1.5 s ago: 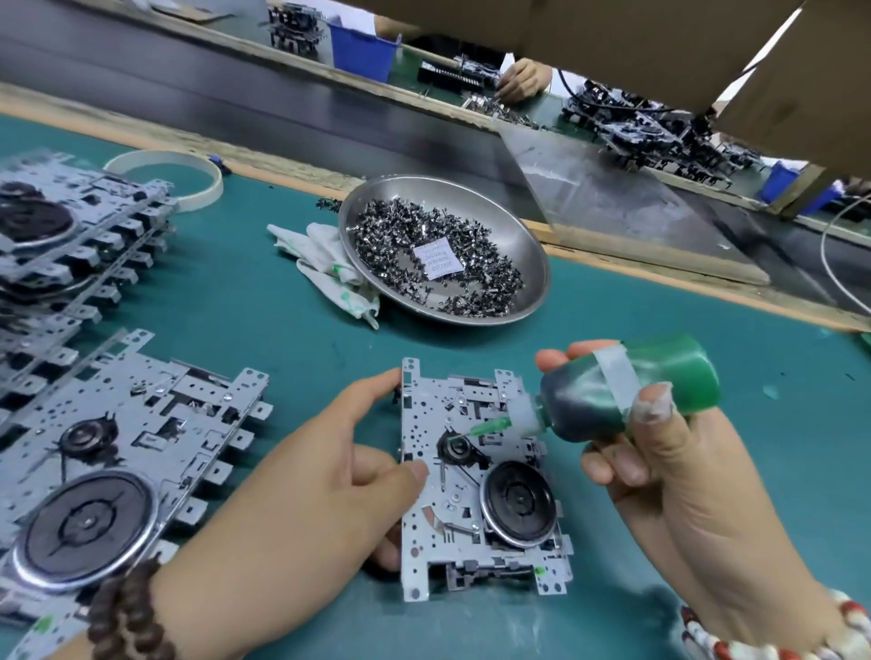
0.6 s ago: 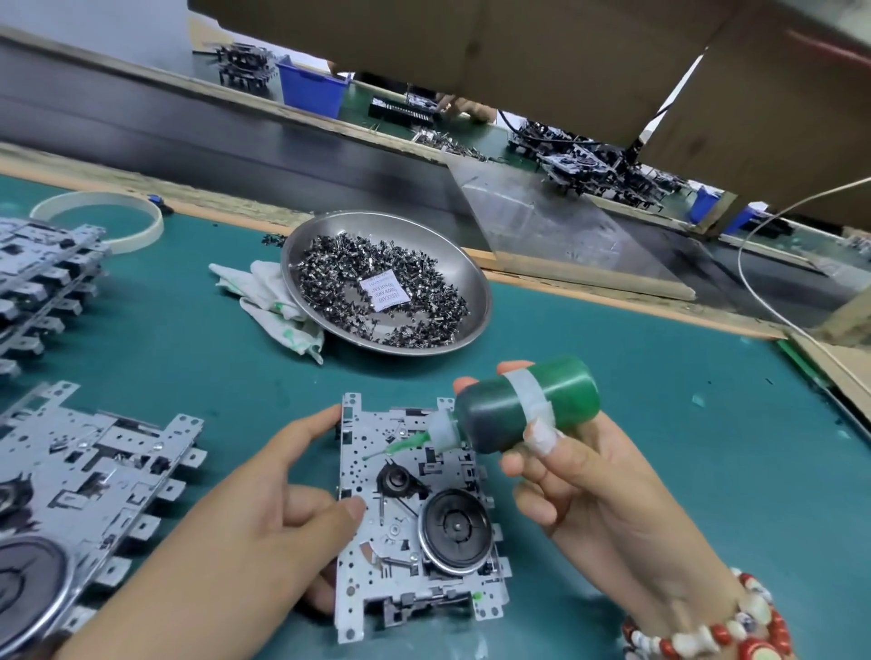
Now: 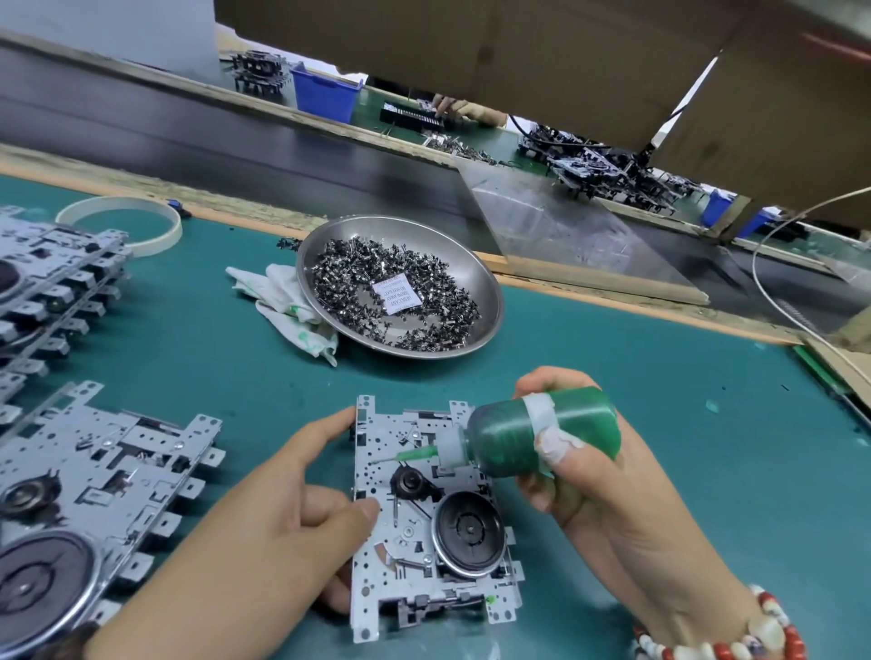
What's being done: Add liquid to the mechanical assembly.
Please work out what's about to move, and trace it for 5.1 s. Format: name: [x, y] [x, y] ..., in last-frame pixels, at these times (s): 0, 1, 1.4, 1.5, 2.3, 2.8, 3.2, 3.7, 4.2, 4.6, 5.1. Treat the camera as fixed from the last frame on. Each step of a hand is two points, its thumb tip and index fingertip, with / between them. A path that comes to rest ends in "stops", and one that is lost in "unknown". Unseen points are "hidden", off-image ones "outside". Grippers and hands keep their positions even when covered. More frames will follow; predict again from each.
green squeeze bottle: [536, 433] [528, 424] [542, 430] [546, 426] [556, 429] [539, 444] [546, 443] [540, 449] stops
right hand: [554, 482]/[518, 404] [526, 486]/[506, 376] [587, 488]/[518, 400] [592, 477]/[520, 396] [541, 463]/[544, 430] [528, 496]/[522, 448] [544, 475]/[531, 449] [539, 479]/[531, 455] [526, 488]/[532, 452] [520, 495]/[530, 451] [533, 466]/[525, 444]

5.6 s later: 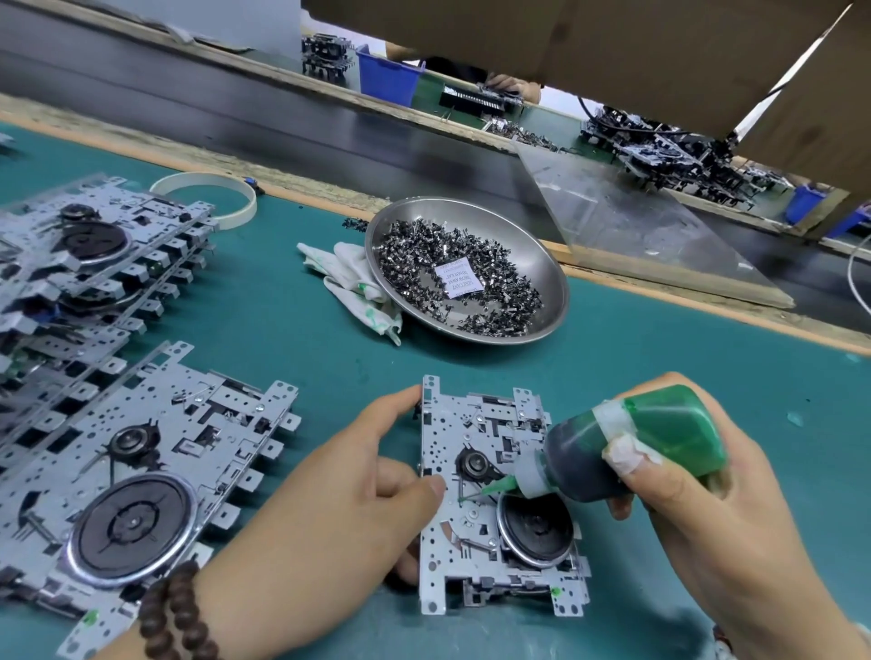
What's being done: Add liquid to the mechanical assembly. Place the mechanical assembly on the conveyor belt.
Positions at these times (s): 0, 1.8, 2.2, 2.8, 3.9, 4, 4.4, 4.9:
green squeeze bottle: [625, 444] [615, 462] [616, 433] [601, 421] [602, 401] [608, 401] [624, 411] [627, 412]
metal cassette mechanism with flywheel: [495, 494] [487, 485] [484, 481] [481, 476] [491, 479] stops
left hand: [449, 466]/[439, 366] [436, 493]/[445, 398] unknown
right hand: [628, 457]/[606, 436] [648, 476]/[599, 425] [616, 479]/[602, 395] [605, 457]/[587, 400] [601, 456]/[584, 398] [603, 453]/[587, 392] [585, 421]/[605, 380] [585, 421]/[607, 393]

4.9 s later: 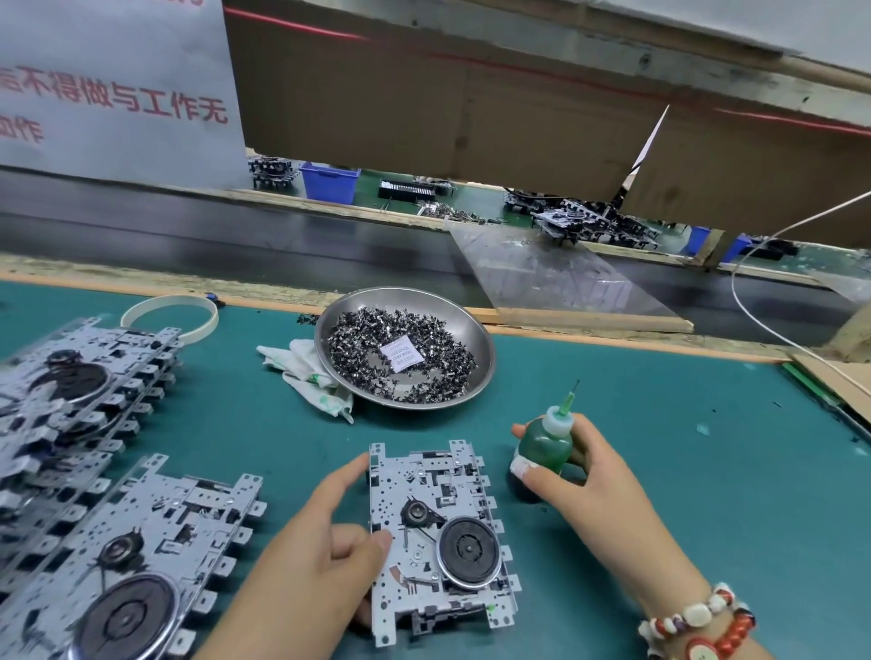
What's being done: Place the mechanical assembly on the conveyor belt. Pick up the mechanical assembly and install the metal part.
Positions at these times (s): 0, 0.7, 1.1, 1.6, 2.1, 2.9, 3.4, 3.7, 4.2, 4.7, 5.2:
green squeeze bottle: [543, 450] [544, 459] [544, 459] [544, 459] [544, 459] [544, 459] [544, 459] [544, 459] [520, 436] stops
metal cassette mechanism with flywheel: [437, 531] [434, 489] [503, 452] [655, 282] [570, 284] [532, 274] stops
left hand: [391, 524]/[386, 441] [377, 496]/[360, 394] [428, 443]/[421, 303] [596, 273]/[567, 216] [536, 289]/[526, 273] [487, 285]/[481, 264] [342, 349]/[369, 329] [238, 444]/[273, 420] [211, 477]/[234, 440] [192, 497]/[229, 431] [123, 544]/[172, 447]
right hand: [510, 464]/[522, 437] [591, 483]/[605, 473] [603, 514]/[535, 483] [738, 339]/[678, 324] [601, 298]/[614, 305] [589, 343]/[579, 332] [545, 521]/[548, 448] [524, 509]/[533, 446] [484, 473]/[517, 457] [476, 469]/[513, 452] [489, 462]/[516, 442]

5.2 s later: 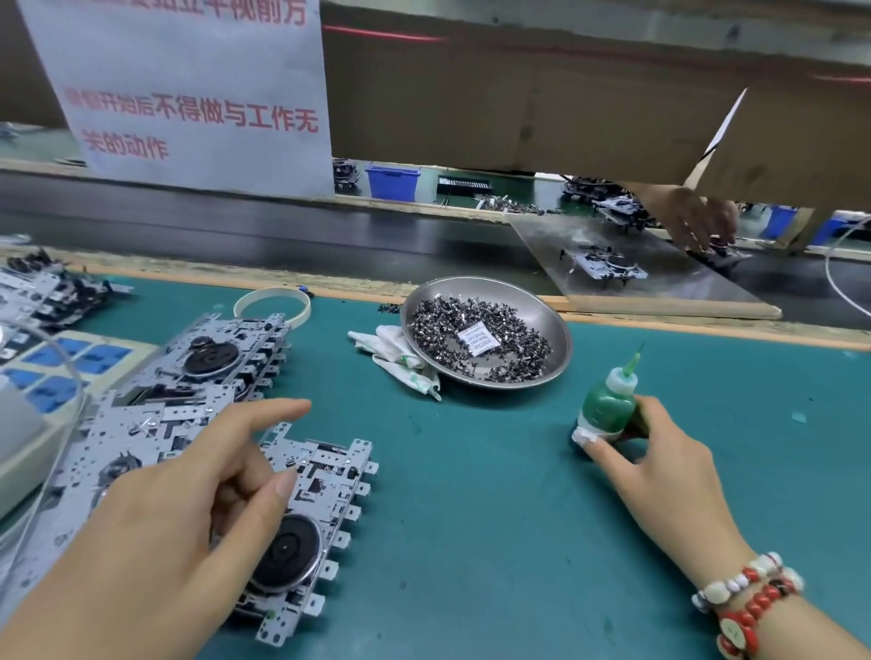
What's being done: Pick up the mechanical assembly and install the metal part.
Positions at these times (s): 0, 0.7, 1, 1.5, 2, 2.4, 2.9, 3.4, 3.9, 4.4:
metal cassette mechanism with flywheel: [293, 514] [328, 529] [301, 523] [314, 527] [330, 500] [334, 489] [346, 457] [375, 439] [494, 432] [506, 513]
left hand: [299, 475]/[321, 402] [375, 487]/[354, 381] [375, 499]/[352, 427] [415, 499]/[408, 408] [431, 478]/[422, 392] [432, 459]/[416, 369] [443, 423]/[431, 328] [454, 430]/[432, 362] [566, 375]/[518, 310] [557, 423]/[521, 402]
right hand: [573, 438]/[601, 420] [561, 449]/[590, 423] [566, 456]/[594, 424] [575, 434]/[597, 424] [589, 432]/[595, 427] [594, 436]/[595, 421] [592, 446]/[593, 416] [615, 428]/[612, 410] [624, 434]/[641, 455] [542, 517]/[554, 486]

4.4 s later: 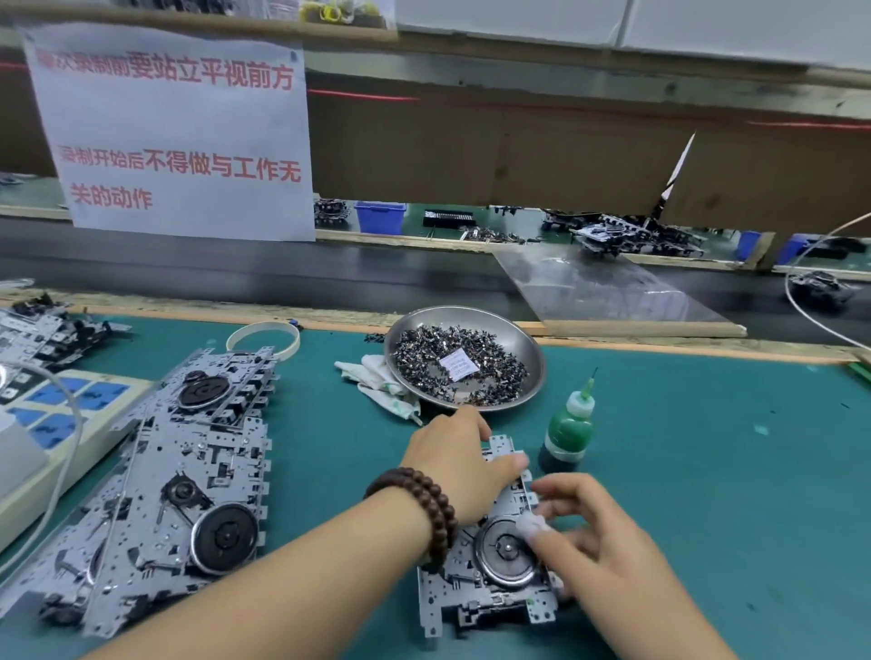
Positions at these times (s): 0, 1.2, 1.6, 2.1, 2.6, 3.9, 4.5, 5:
metal cassette mechanism with flywheel: [483, 531] [487, 527] [488, 527] [487, 526] [486, 525] [462, 533] stops
small metal part: hidden hidden hidden hidden [441, 382] [504, 460] [489, 449] [489, 451]
left hand: [526, 442]/[494, 425] [467, 457]/[477, 422] [467, 459]/[474, 424] [467, 459]/[471, 423] [466, 458]/[473, 425] [476, 435]/[487, 421] [493, 437]/[485, 442] [491, 441]/[484, 451]
right hand: [513, 532]/[523, 502] [441, 379]/[433, 382] [431, 387]/[431, 388] [433, 382]/[432, 387] [445, 364]/[444, 355] [502, 470]/[498, 459] [486, 457]/[484, 445] [485, 464]/[483, 442]

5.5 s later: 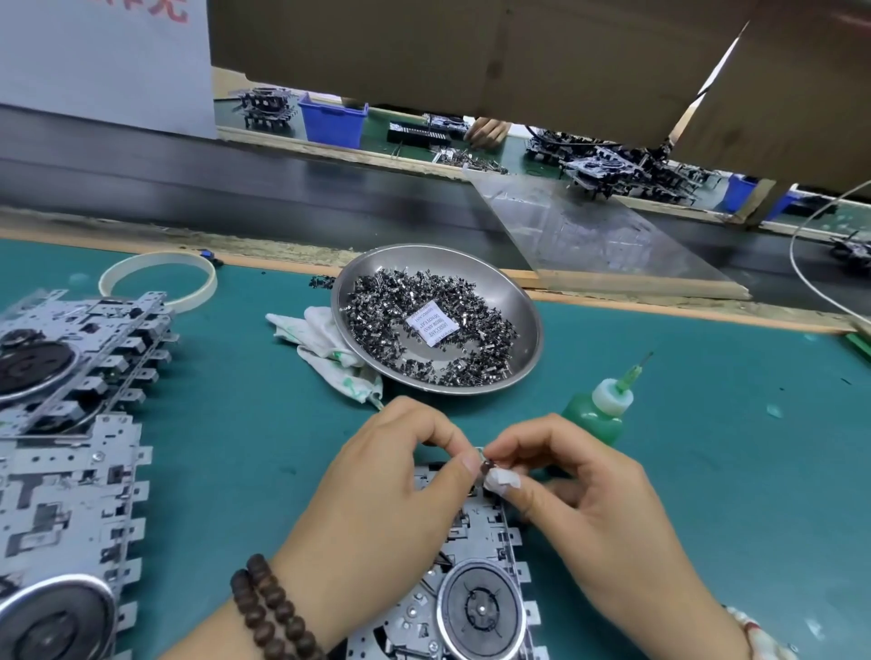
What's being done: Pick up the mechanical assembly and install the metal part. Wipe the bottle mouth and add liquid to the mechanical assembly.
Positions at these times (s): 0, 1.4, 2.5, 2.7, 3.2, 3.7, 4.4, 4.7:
small metal part: [485, 463] [485, 471] [480, 482] [482, 485] [493, 487] [492, 486] hidden hidden
left hand: [484, 457]/[475, 472] [492, 465]/[484, 475] [479, 458]/[472, 476] [477, 463]/[470, 478] [481, 478]/[506, 483] [478, 483]/[509, 495] [417, 456]/[401, 444] [401, 447]/[405, 445]
right hand: [484, 483]/[478, 452] [480, 474]/[482, 468] [476, 486]/[477, 481] [479, 493]/[477, 488] [482, 493]/[483, 474] [485, 486]/[489, 476] [545, 450]/[557, 417] [613, 424]/[561, 432]

